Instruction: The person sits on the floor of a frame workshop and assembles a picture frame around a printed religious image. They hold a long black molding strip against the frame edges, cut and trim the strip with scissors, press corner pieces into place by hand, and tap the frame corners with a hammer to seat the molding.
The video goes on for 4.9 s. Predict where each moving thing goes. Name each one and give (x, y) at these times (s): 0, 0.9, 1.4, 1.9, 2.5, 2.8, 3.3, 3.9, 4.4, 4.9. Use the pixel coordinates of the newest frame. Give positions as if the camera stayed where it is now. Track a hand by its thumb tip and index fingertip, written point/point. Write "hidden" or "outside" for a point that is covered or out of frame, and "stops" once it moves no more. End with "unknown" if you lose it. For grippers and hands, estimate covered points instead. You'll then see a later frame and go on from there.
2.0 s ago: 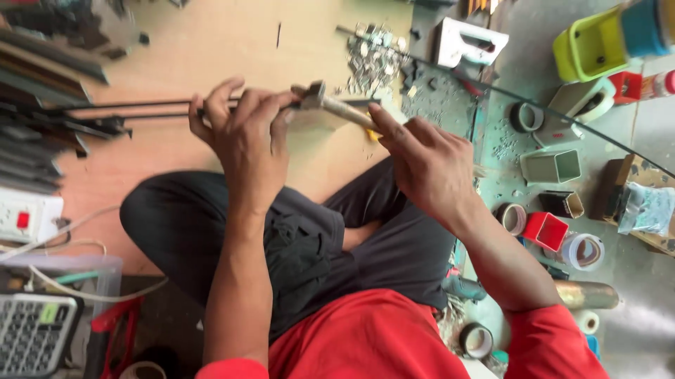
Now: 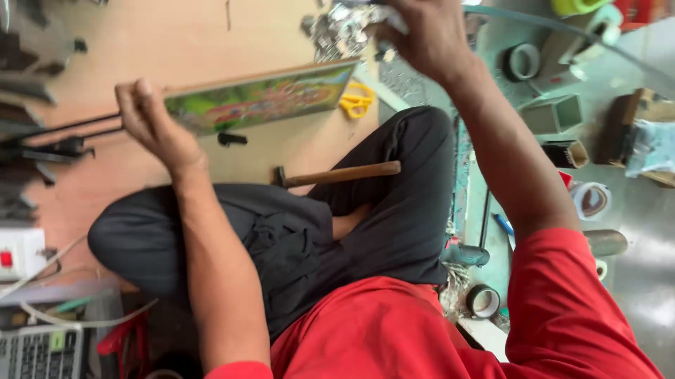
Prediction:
picture frame with colorful religious print: (258, 100) (240, 101) (231, 108) (239, 98) (221, 103) (209, 117) (223, 106) (228, 108) stops
yellow-handled scissors: (350, 100) (350, 100) (350, 100) (350, 100) (350, 100) (350, 100) (350, 100) (335, 90) (414, 131) (365, 157)
long black molding strip: (538, 21) (473, 61) (349, 70) (403, 52) (415, 54) (411, 56) (412, 57) (388, 56) (393, 62) (399, 57)
left hand: (141, 84)/(155, 99) (123, 86)/(150, 97) (145, 80)/(145, 82) (133, 78)/(147, 92) (95, 84)/(46, 74) (285, 54)/(301, 40) (328, 78)/(331, 69) (319, 74)/(323, 62) (320, 79)/(323, 67) (320, 68)/(320, 66)
right hand: (371, 21)/(377, 5) (317, 71)/(314, 53) (167, 93)/(167, 72) (299, 74)/(282, 63) (328, 77)/(312, 62) (326, 84)/(304, 68) (361, 111)/(362, 107) (351, 116)/(352, 101) (416, 163)/(407, 158) (363, 193)/(357, 172)

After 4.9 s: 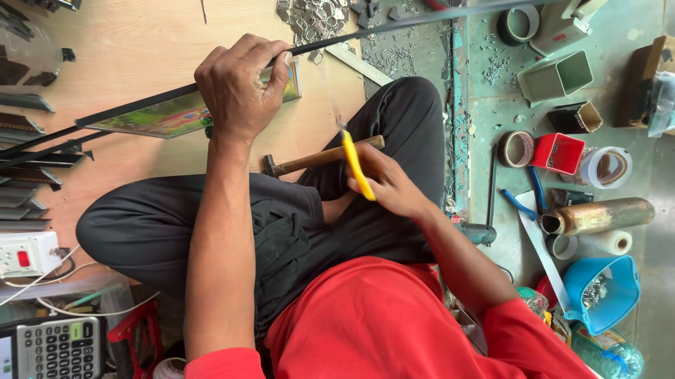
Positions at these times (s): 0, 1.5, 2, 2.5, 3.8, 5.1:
picture frame with colorful religious print: (190, 107) (195, 113) (219, 110) (211, 105) (218, 104) (205, 111)
yellow-handled scissors: (347, 142) (328, 36) stops
long black molding strip: (364, 33) hidden hidden hidden outside outside
left hand: (285, 51)/(285, 49) (249, 62)/(259, 15) (203, 117)/(195, 101) (209, 118)/(201, 107) (231, 95)/(223, 95) (230, 99)/(222, 95)
right hand: (349, 181)/(343, 158) (296, 71)/(294, 59) (296, 74)/(295, 66) (408, 70)/(418, 43) (302, 58)/(306, 62) (238, 95)/(246, 87)

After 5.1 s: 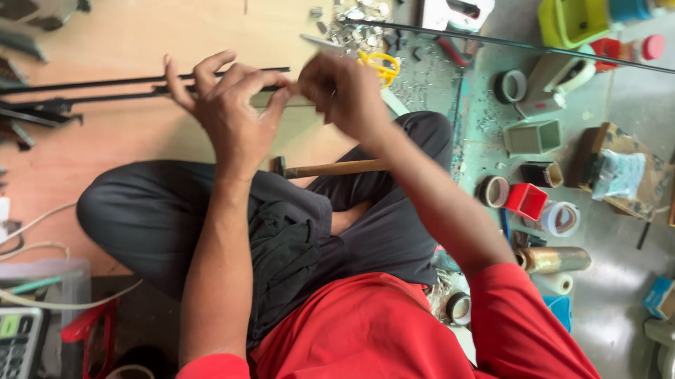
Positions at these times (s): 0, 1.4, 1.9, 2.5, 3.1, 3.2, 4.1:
picture frame with colorful religious print: (264, 97) (279, 96) (280, 93) (272, 105) (294, 74) (295, 79) (282, 92)
wooden-handled hammer: (336, 168) (360, 114) (361, 117) (345, 158) stops
long black molding strip: (512, 43) (512, 43) (512, 43) (512, 43) (554, 19) (556, 12) (576, 80)
left hand: (291, 92)/(287, 86) (284, 91)/(283, 77) (274, 87)/(280, 90) (322, 97)/(314, 89) (216, 57)/(210, 54) (211, 55)/(211, 53) (204, 62)/(206, 63)
right hand: (299, 89)/(309, 84) (371, 129)/(365, 98) (369, 135)/(359, 103) (360, 130)/(363, 121) (381, 22)/(378, 18) (404, 10)/(389, 3) (360, 84)/(352, 64)

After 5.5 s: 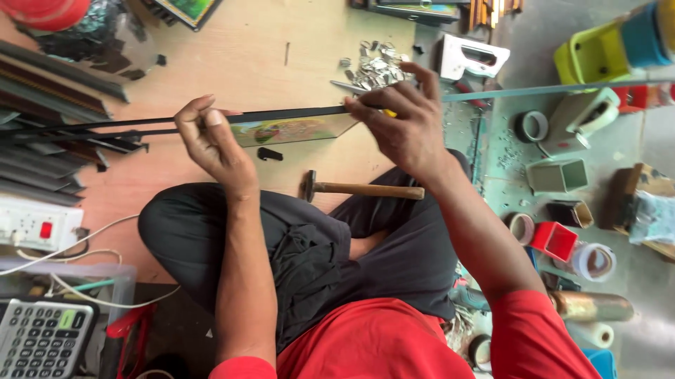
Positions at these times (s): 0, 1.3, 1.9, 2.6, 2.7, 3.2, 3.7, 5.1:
yellow-handled scissors: (374, 101) (390, 107) (399, 118) (381, 149) (386, 147) (386, 102) (391, 82) (391, 82)
long black molding strip: (454, 98) (517, 88) (473, 89) (466, 96) (508, 109) stops
left hand: (210, 112)/(209, 99) (363, 110)/(371, 96) (362, 105)/(364, 96) (364, 98)/(366, 97) (364, 97)/(367, 96) (335, 86)/(368, 53) (336, 86)/(363, 49) (301, 134)/(285, 122)
right hand: (354, 109)/(343, 103) (403, 120)/(402, 108) (399, 135)/(393, 137) (380, 195)/(376, 162) (389, 187)/(382, 169) (390, 117)/(394, 116) (369, 113)/(369, 95) (421, 135)/(425, 132)

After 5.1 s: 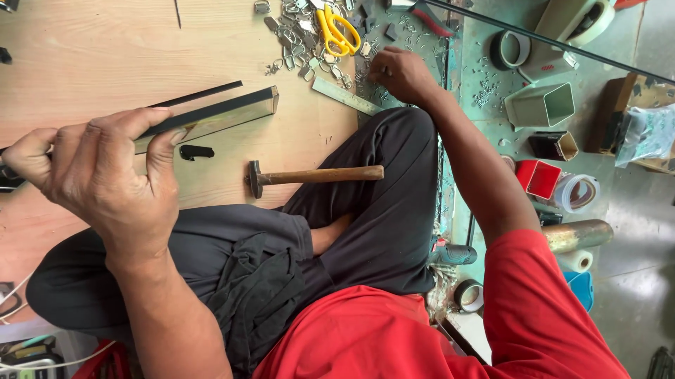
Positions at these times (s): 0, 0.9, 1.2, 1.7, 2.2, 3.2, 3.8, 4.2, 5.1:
picture frame with colorful religious print: (174, 124) (185, 133) (182, 137) (191, 137) (173, 141) (195, 140) (195, 132) (200, 128) (201, 154)
wooden-handled hammer: (317, 175) (317, 175) (317, 175) (317, 175) (317, 175) (317, 175) (353, 179) (297, 132) (316, 190)
left hand: (182, 138)/(156, 123) (199, 121)/(190, 117) (199, 119)/(195, 116) (195, 120)/(184, 114) (195, 126)/(187, 117) (205, 117)/(191, 120) (204, 120)/(193, 115) (200, 122)/(191, 115) (170, 122)/(147, 108)
right hand: (372, 78)/(376, 73) (392, 58)/(385, 53) (378, 62)/(374, 51) (227, 115)/(236, 103) (200, 116)/(201, 103) (255, 158)/(231, 163) (363, 196)/(353, 168) (342, 150)/(318, 119) (328, 194)/(309, 176)

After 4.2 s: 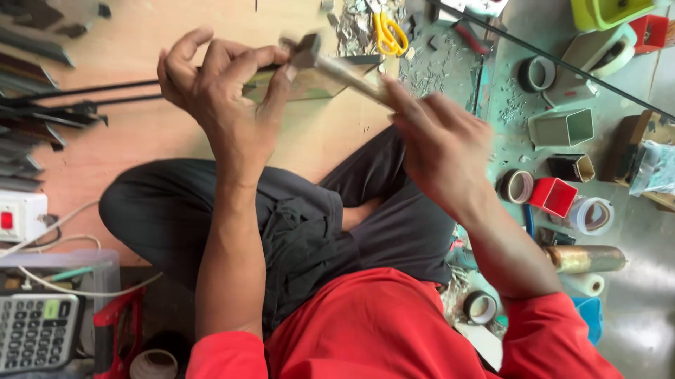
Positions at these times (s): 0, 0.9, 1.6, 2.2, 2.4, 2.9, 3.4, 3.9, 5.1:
picture frame with colorful religious print: (290, 81) (277, 109) (221, 112) (204, 88) (199, 94) (185, 91) (205, 88) (203, 91) (185, 95)
wooden-handled hammer: (374, 93) (364, 164) (342, 153) stops
small black corner piece: hidden hidden hidden (361, 76) (325, 92) (302, 92) (315, 94) stops
left hand: (291, 76)/(287, 67) (261, 76)/(247, 61) (279, 108)/(258, 104) (318, 107)/(295, 91) (324, 106)/(288, 94) (324, 106)/(293, 92) (325, 99)/(312, 78) (312, 99)/(307, 85) (320, 93)/(302, 87)
right hand: (407, 115)/(400, 78) (373, 169)/(361, 148) (420, 52)/(431, 35) (375, 78)/(361, 72) (334, 98)/(324, 78) (326, 107)/(309, 88) (404, 94)/(404, 72) (421, 68)/(424, 67) (319, 88)/(323, 80)

